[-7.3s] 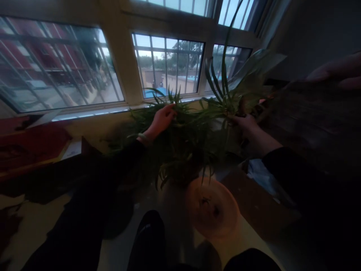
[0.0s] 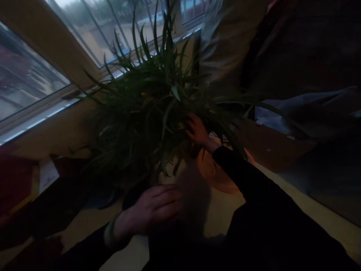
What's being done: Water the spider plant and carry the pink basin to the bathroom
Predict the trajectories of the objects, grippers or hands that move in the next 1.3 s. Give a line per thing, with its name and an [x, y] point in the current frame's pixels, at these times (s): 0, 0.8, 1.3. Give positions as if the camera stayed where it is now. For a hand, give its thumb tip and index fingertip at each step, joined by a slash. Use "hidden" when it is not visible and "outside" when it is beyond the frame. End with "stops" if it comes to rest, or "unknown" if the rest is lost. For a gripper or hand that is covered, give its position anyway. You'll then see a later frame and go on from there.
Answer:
left hand: [172, 203]/[185, 192] [185, 131]/[188, 119] [187, 129]/[188, 119]
right hand: [183, 130]/[182, 120] [234, 171]/[236, 169] [241, 165]/[243, 165]

